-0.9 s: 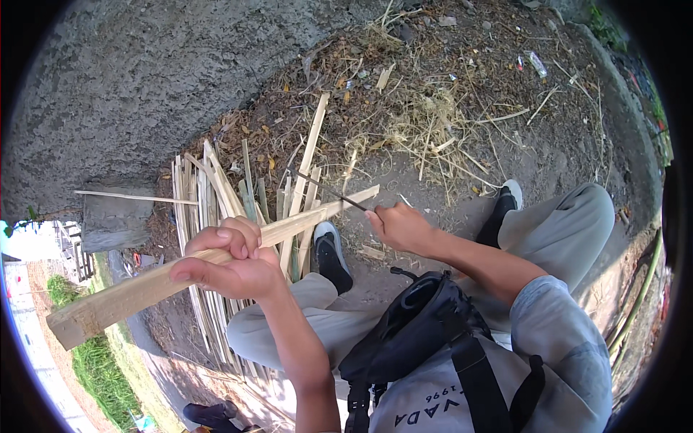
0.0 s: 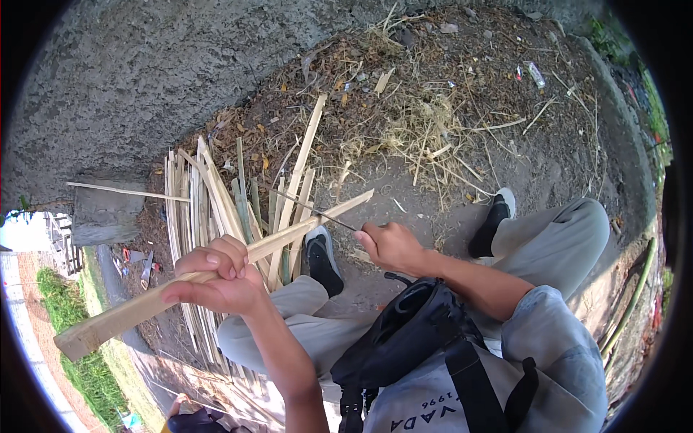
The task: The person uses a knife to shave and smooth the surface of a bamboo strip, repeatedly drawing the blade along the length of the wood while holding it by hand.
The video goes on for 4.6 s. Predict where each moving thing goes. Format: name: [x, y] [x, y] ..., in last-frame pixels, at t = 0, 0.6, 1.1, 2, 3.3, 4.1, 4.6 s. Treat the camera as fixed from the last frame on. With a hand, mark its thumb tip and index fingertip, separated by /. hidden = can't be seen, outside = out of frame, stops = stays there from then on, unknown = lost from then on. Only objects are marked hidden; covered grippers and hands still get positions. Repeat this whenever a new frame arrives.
long bamboo strip: [222, 266] [216, 265] [212, 260] [218, 250] [201, 276] [189, 225] [187, 220]
dark-bladed knife: [338, 223] [382, 209] [380, 209] [389, 214] [400, 211] [410, 189] [418, 188]
left hand: [165, 299]/[211, 260] [173, 290]/[228, 255] [173, 285]/[226, 245] [162, 275]/[210, 241] [171, 293]/[217, 254] [180, 217]/[168, 196] [223, 211]/[183, 201]
right hand: [369, 227]/[378, 232] [394, 220]/[403, 225] [397, 221]/[406, 226] [401, 225]/[410, 230] [412, 218]/[422, 233] [411, 202]/[417, 218] [413, 202]/[419, 215]

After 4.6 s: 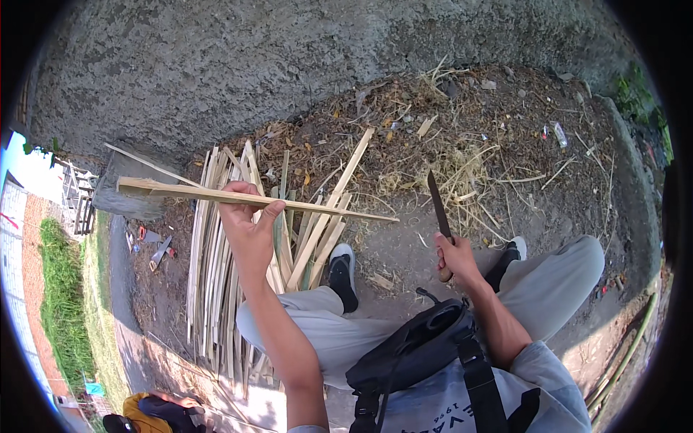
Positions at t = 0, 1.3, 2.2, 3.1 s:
long bamboo strip: [249, 199] [248, 199] [262, 193] [270, 206]
left hand: [285, 200]/[249, 182] [267, 194]/[248, 186] [254, 191]/[235, 173] [250, 201]/[248, 173]

